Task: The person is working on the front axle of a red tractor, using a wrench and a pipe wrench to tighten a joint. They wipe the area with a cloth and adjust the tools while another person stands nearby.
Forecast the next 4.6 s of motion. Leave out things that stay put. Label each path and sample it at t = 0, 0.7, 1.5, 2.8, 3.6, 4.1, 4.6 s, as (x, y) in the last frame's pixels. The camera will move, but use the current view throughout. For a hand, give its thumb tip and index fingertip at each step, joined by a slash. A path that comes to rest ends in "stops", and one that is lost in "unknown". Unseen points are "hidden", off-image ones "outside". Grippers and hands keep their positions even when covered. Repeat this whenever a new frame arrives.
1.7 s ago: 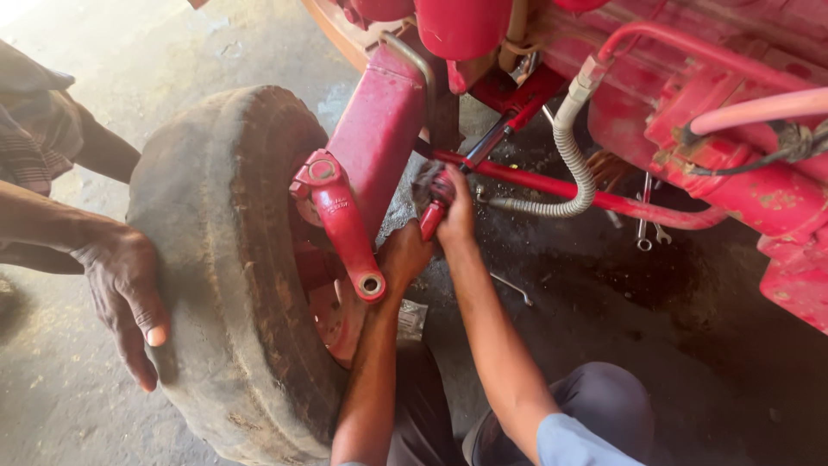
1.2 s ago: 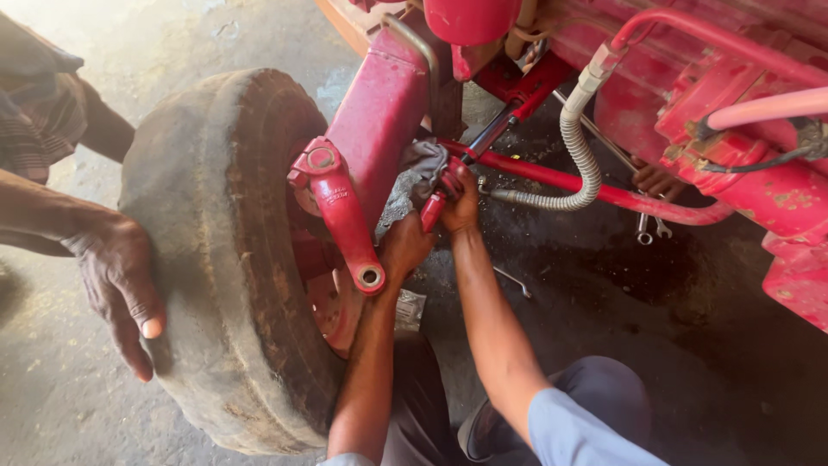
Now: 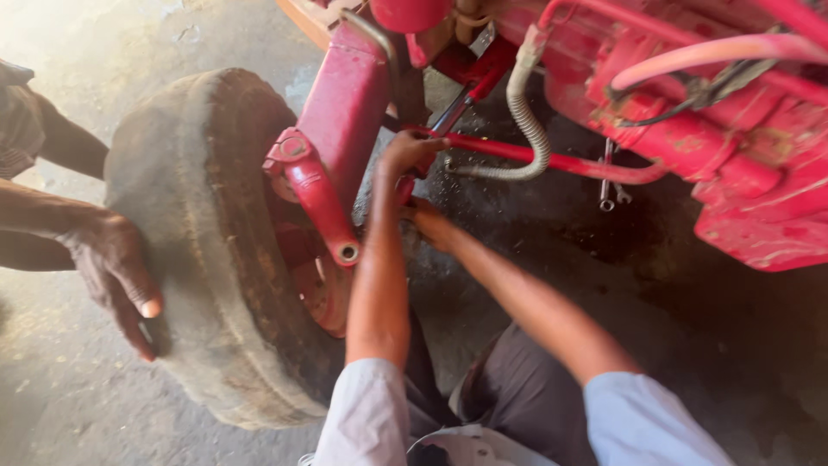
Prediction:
dirty grey cloth: (411, 233) (398, 238) (397, 242) (388, 234) (395, 242) stops
left hand: (446, 146)/(429, 145) (448, 164)/(437, 140) (433, 167)/(423, 157) (440, 164)/(434, 160) (442, 164)/(425, 137) (441, 173)/(430, 142) (443, 162)/(423, 147)
right hand: (394, 206)/(388, 202) (387, 194)/(384, 199) stops

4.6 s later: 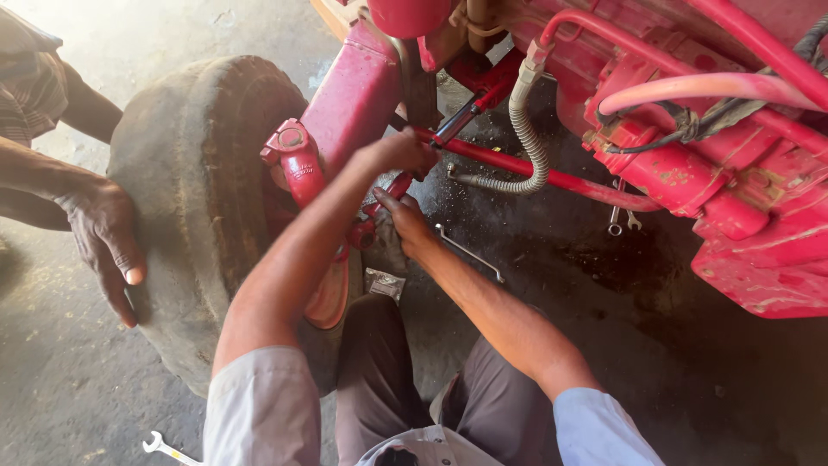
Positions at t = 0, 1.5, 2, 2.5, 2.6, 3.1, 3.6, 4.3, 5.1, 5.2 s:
left hand: (438, 163)/(419, 147) (443, 159)/(428, 149) (443, 162)/(427, 145) (439, 159)/(417, 146) (435, 156)/(428, 162) (435, 162)/(432, 163) (445, 165)/(429, 164) (446, 156)/(434, 140) (450, 160)/(433, 147) (449, 154)/(436, 154)

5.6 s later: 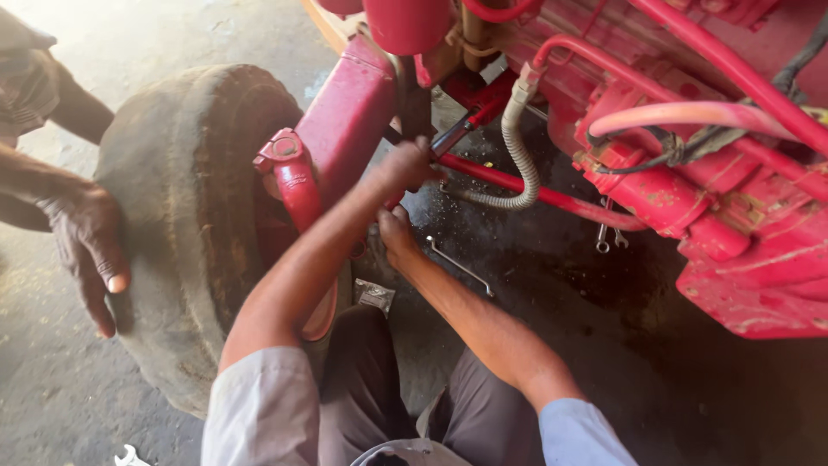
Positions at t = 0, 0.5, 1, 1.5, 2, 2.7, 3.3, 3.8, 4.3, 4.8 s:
red steering cylinder rod with ball joint: (409, 177) (421, 171) (422, 166) (423, 160) (416, 166) (407, 183) (410, 182) (412, 182) (405, 181) (405, 188)
left hand: (442, 181)/(424, 148) (449, 179)/(431, 145) (436, 181)/(428, 134) (435, 173)/(432, 128) (435, 172)/(432, 119) (430, 185)/(423, 160) (442, 180)/(428, 168) (445, 178)/(434, 161) (435, 173)/(423, 160) (443, 193)/(423, 153)
right hand: (372, 202)/(369, 203) (377, 202)/(375, 206) (377, 201)/(376, 204) (378, 200)/(376, 203) (379, 200)/(378, 202) (375, 205)/(374, 204) (377, 200)/(376, 208) (380, 199)/(377, 204) (381, 202)/(377, 204) (403, 196)/(392, 187)

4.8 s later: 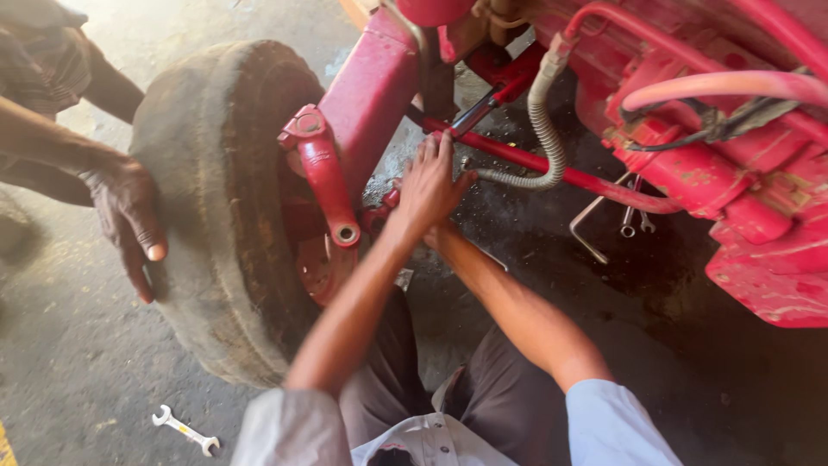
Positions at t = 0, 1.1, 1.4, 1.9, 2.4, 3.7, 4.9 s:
left hand: (460, 176)/(441, 134) (406, 207)/(395, 197) (411, 209)/(400, 191) (412, 205)/(400, 190) (409, 206)/(398, 197) (409, 206)/(398, 202) (413, 223)/(419, 204)
right hand: (419, 179)/(408, 171) (429, 133)/(424, 139) (436, 141)/(432, 143) (440, 132)/(436, 136) (440, 145)/(429, 140) (439, 137)/(431, 133) (415, 143)/(417, 137)

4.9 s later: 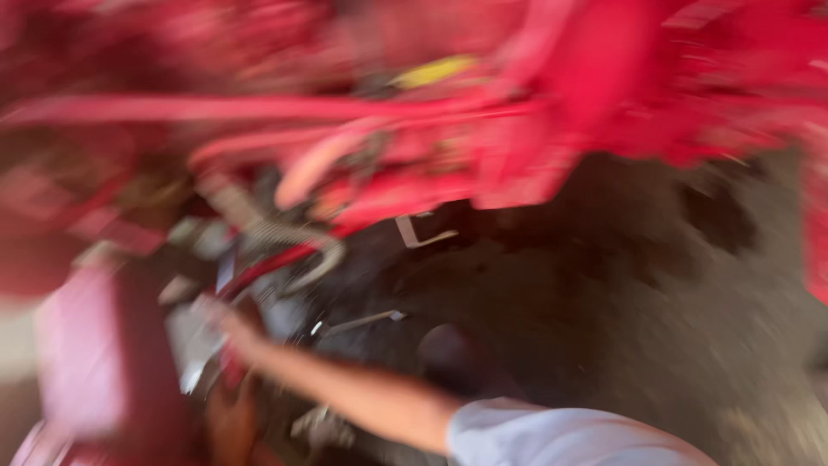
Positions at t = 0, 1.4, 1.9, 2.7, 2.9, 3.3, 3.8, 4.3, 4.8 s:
red steering cylinder rod with ball joint: (233, 334) (208, 334) (196, 336) (204, 338) (212, 332) (218, 329) (217, 330) (205, 332) (209, 334)
left hand: (266, 372)/(255, 353) (229, 386)/(212, 390) (214, 391)/(207, 395) (225, 389)/(208, 389) (226, 389)/(213, 390) (232, 388)/(217, 387) (222, 393)/(213, 394) stops
right hand: (203, 313)/(203, 305) (197, 305)/(200, 315) (194, 318)/(181, 312) (207, 295)/(183, 309) (236, 284)/(200, 312) (222, 299)/(204, 309) (239, 298)/(216, 306) (220, 299)/(201, 308) (215, 305)/(197, 318)

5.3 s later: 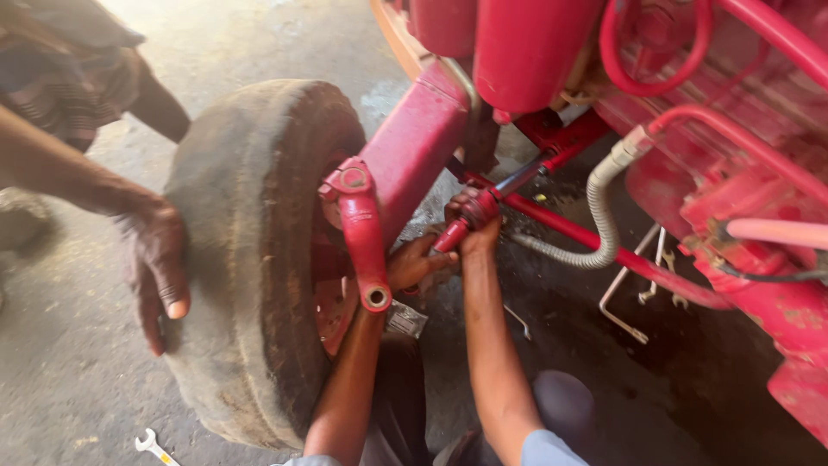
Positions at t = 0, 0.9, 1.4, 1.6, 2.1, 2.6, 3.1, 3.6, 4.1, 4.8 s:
dirty grey cloth: (437, 269) (437, 280) (449, 292) (449, 288) (442, 284) (434, 270) stops
left hand: (454, 256)/(444, 248) (441, 261)/(446, 255) (437, 258)/(456, 270) (433, 258)/(457, 262) (438, 256)/(450, 262) (427, 247)/(436, 259) stops
right hand: (492, 191)/(475, 183) (502, 200)/(479, 197) (496, 193)/(481, 195) (502, 196)/(481, 200) (487, 197)/(486, 203) (483, 184)/(484, 185) (493, 198)/(487, 188) (496, 206)/(479, 187) (501, 203)/(483, 184) (480, 178)/(482, 180)

